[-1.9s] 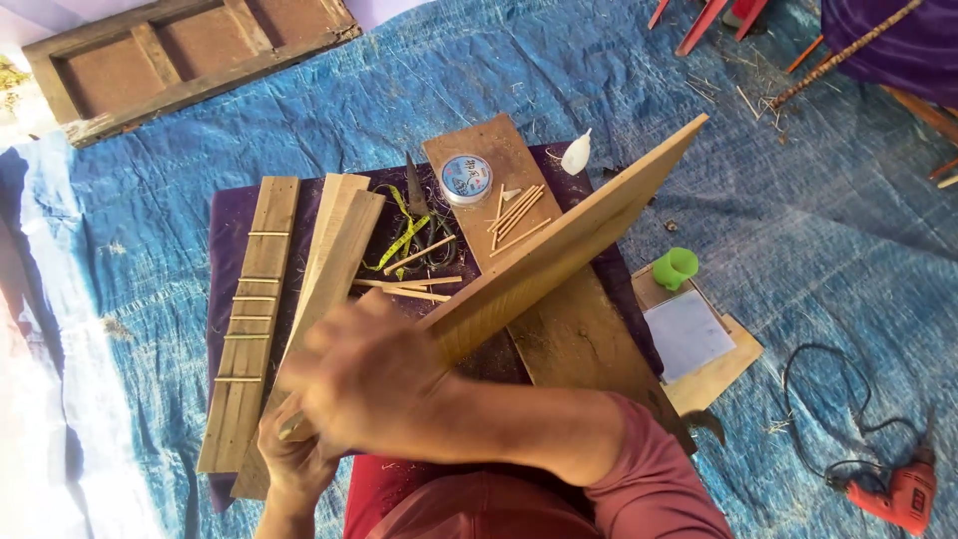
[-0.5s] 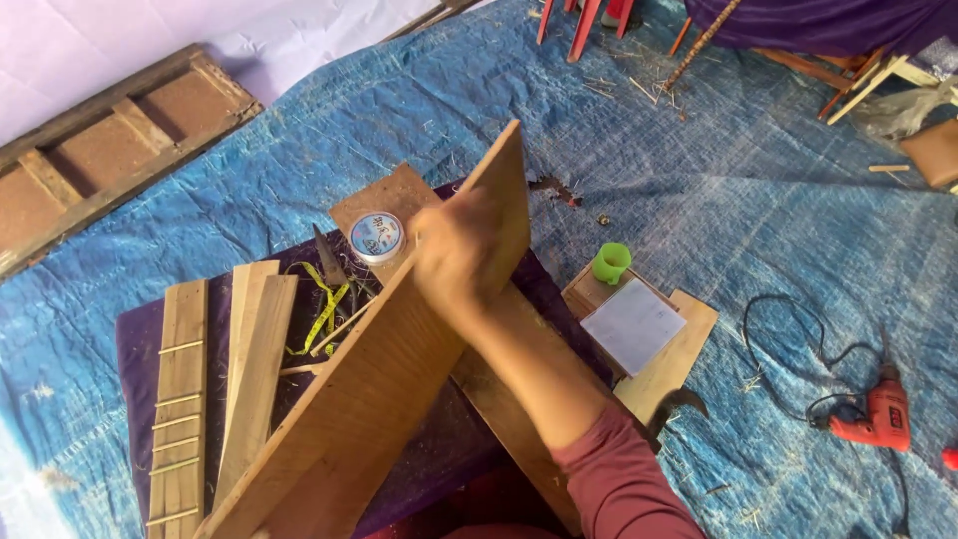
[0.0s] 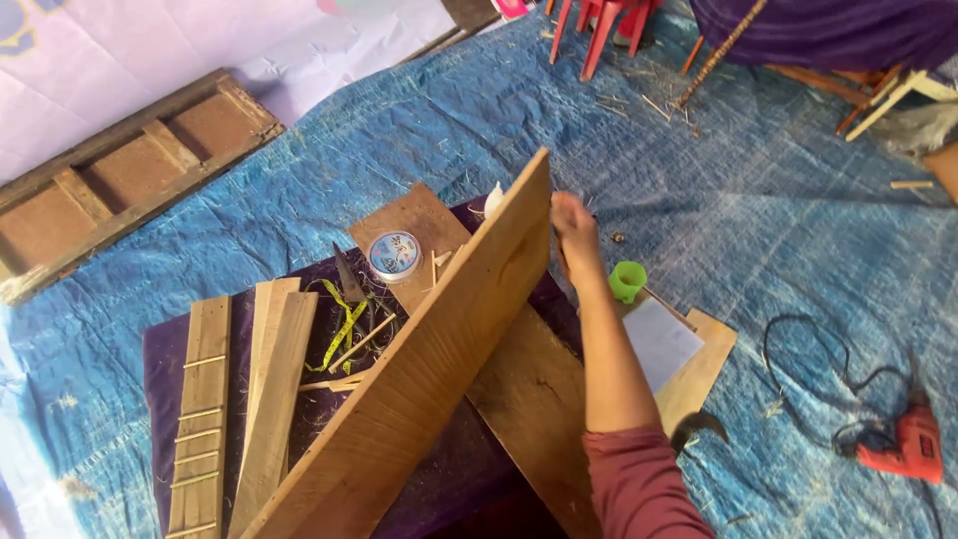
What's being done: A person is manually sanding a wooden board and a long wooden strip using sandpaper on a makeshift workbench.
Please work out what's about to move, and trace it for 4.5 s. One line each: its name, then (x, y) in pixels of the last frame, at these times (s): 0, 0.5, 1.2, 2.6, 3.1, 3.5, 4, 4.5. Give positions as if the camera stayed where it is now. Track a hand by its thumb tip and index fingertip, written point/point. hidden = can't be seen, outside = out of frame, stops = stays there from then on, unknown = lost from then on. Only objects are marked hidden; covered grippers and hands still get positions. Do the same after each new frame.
wide orange-brown wooden board: (416, 367) (400, 412) (454, 441) (455, 423) stops
small piece of sandpaper: hidden (610, 301) (627, 382) (393, 463) (399, 453) (361, 406) (337, 390) (496, 327)
right hand: (555, 201)/(551, 199) (600, 256)/(605, 281) (621, 345)/(622, 343) (512, 422)/(499, 413) (515, 425)/(501, 415) (513, 423)/(498, 413) (512, 421)/(499, 414) (540, 416)/(519, 418)

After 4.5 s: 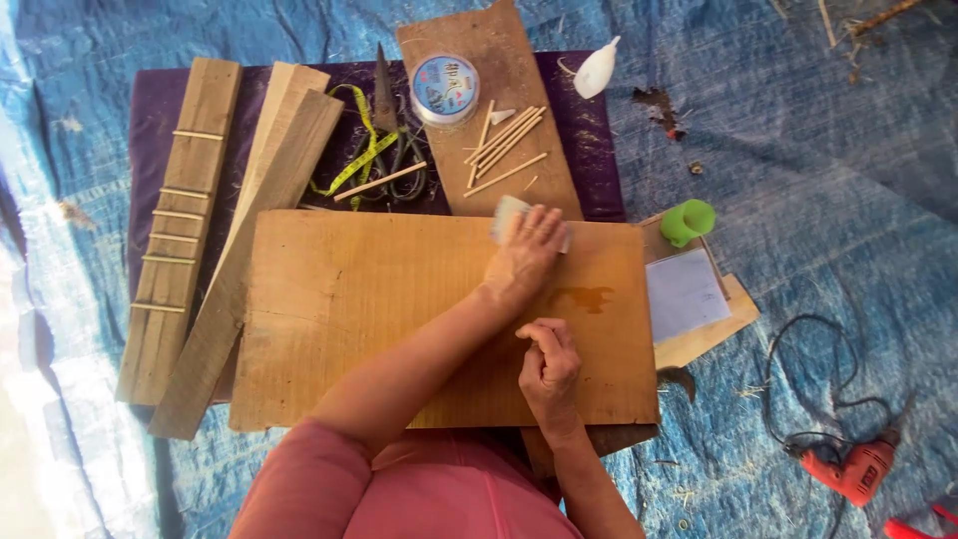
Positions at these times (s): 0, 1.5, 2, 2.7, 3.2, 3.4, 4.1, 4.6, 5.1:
small piece of sandpaper: (527, 225) (454, 302) (343, 247) (273, 238) (500, 329) (421, 340) (425, 347) (460, 364) (273, 398)
left hand: (549, 252)/(568, 229) (458, 328)/(488, 305) (369, 271)/(381, 234) (313, 255)/(307, 220) (506, 373)/(533, 342) (417, 383)/(455, 350) (441, 379)/(475, 341) (486, 416)/(511, 395) (281, 429)/(309, 400)
right hand: (540, 340)/(517, 334) (583, 360)/(574, 343) (577, 358)/(566, 340) (572, 357)/(560, 340) (570, 355)/(558, 339) (570, 357)/(558, 343) stops

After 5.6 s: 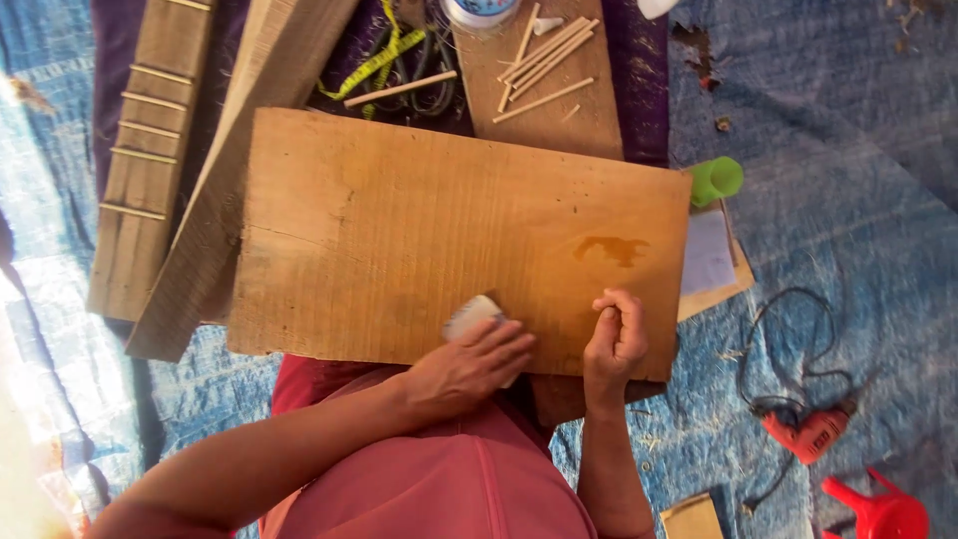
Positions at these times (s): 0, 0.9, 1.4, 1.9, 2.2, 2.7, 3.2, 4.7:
wide orange-brown wooden board: (460, 243) (460, 243) (460, 243) (460, 243) (460, 243) (460, 243) (450, 271) (484, 234)
small piece of sandpaper: (476, 320) (444, 284) (468, 283) (533, 331) (496, 312) (444, 286) (423, 318) (723, 285)
left hand: (501, 374)/(532, 355) (446, 304)/(454, 267) (502, 317)/(517, 297) (531, 343)/(547, 336) (323, 299)/(327, 288) (246, 351)/(260, 368) (263, 363)/(294, 332) (301, 315)/(319, 279)
right hand: (613, 306)/(602, 292) (658, 337)/(650, 324) (630, 323)/(622, 307) (525, 354)/(525, 307) (611, 300)/(619, 303) (393, 322)/(395, 276) (459, 305)/(461, 300) (736, 297)/(722, 274)

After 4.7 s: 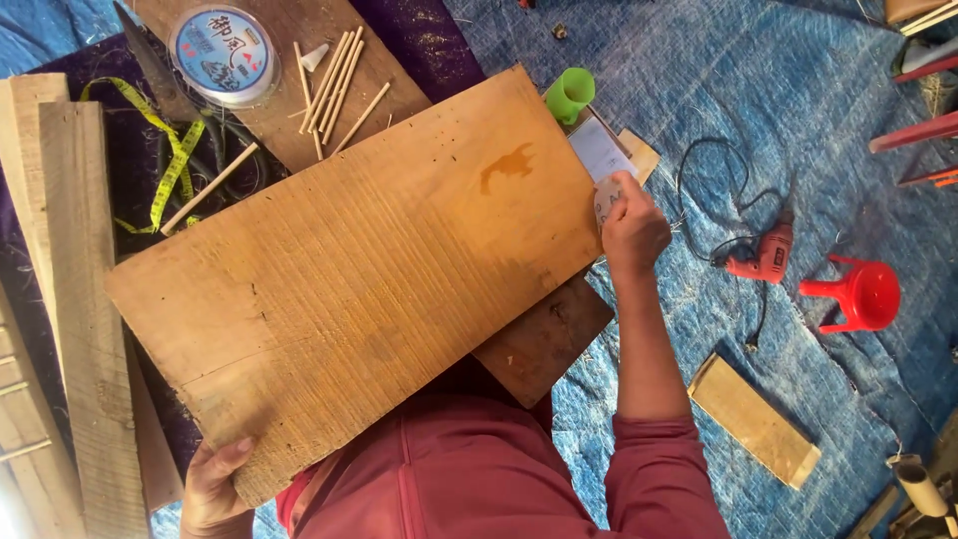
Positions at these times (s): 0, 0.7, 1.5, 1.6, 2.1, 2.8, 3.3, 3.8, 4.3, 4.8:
wide orange-brown wooden board: (374, 277) (375, 277) (378, 275) (380, 278) (383, 282) (412, 270) (390, 277) (403, 281) stops
small piece of sandpaper: (611, 199) (590, 202) (419, 324) (500, 265) (276, 386) (219, 243) (318, 418) (362, 318) (361, 309) (312, 343)
long plain wooden strip: (93, 322) (93, 322) (93, 322) (93, 322) (93, 322) (93, 322) (93, 322) (101, 312) (49, 350) (346, 301)
left hand: (249, 445)/(250, 400) (256, 442)/(262, 400) (270, 445)/(277, 404) (272, 446)/(278, 408) (279, 449)/(276, 402) (303, 443)/(294, 403) (280, 444)/(264, 466) (147, 495)/(72, 473) outside/(156, 515) (282, 485)/(311, 439)
right hand: (625, 203)/(605, 190) (608, 208)/(590, 185) (440, 303)/(416, 297) (523, 266)/(497, 243) (261, 360)/(256, 357) (227, 232)/(206, 232) (331, 387)/(298, 396) (371, 358)/(358, 322) (389, 334)/(366, 327) (347, 371)/(310, 359)

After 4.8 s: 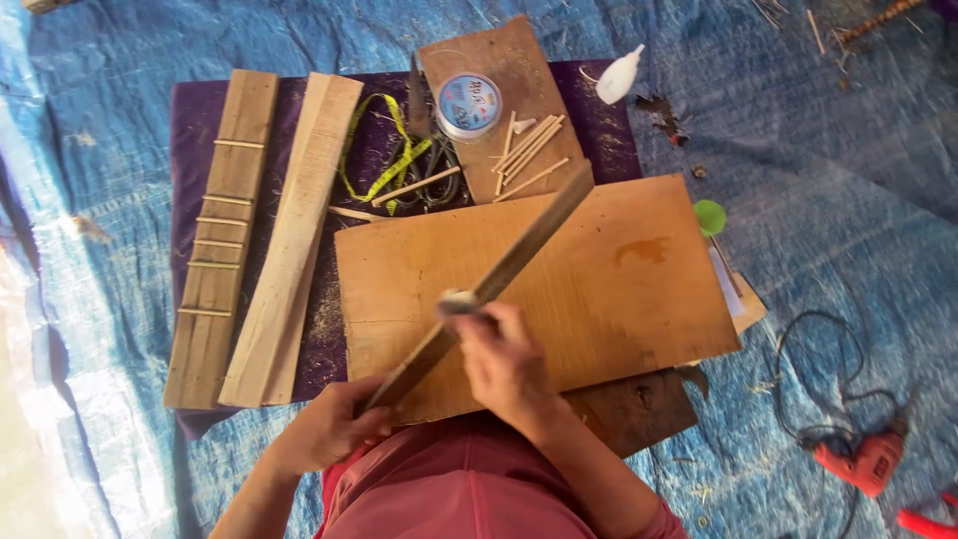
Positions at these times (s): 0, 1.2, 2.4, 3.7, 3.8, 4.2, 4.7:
small piece of sandpaper: (461, 307) (498, 296) (463, 291) (494, 314) (515, 308) (457, 305) (397, 372)
long plain wooden strip: (479, 296) (479, 304) (461, 321) (480, 306) (466, 313) (484, 306) (470, 309)
left hand: (382, 413)/(415, 390) (389, 403)/(409, 370) (385, 402)/(414, 384) (390, 407)/(402, 347) (389, 422)/(383, 387) (408, 385)/(415, 381) (354, 415)/(390, 377)
right hand: (474, 341)/(457, 318) (497, 292)/(503, 268) (454, 325)/(450, 286) (490, 336)/(501, 327) (523, 329)/(537, 333) (457, 325)/(452, 320) (402, 353)/(377, 327)

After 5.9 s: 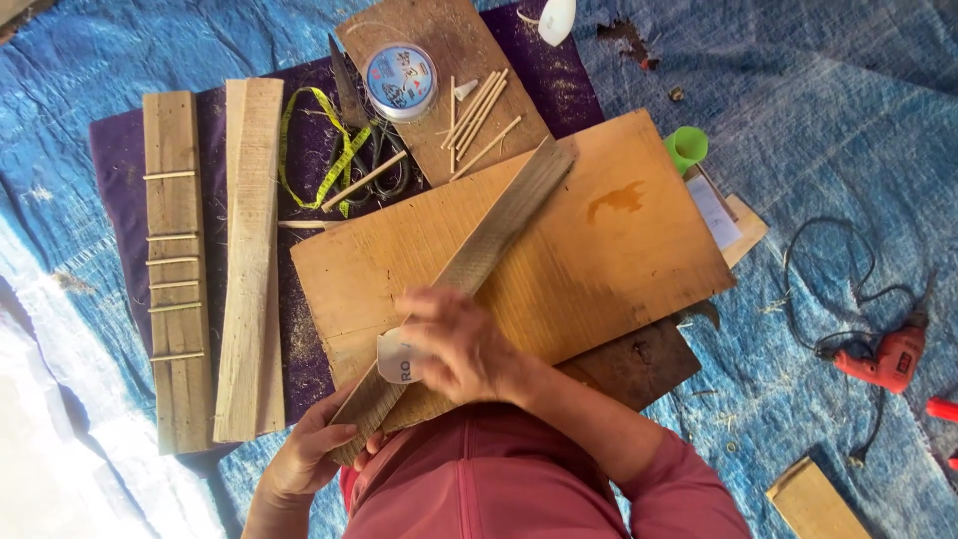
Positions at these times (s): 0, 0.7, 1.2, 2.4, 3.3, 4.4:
small piece of sandpaper: (403, 355) (443, 299) (545, 163) (445, 301) (538, 250) (443, 304)
long plain wooden strip: (452, 296) (457, 295) (454, 292) (454, 290) (479, 287) (453, 286)
left hand: (360, 432)/(389, 389) (376, 437)/(400, 417) (367, 429)/(388, 393) (354, 421)/(372, 374) (375, 405)/(383, 361) (352, 379)/(394, 392)
right hand: (411, 368)/(398, 337) (450, 302)/(428, 307) (556, 200)/(540, 145) (466, 311)/(440, 290) (543, 271)/(522, 224) (459, 318)/(429, 293)

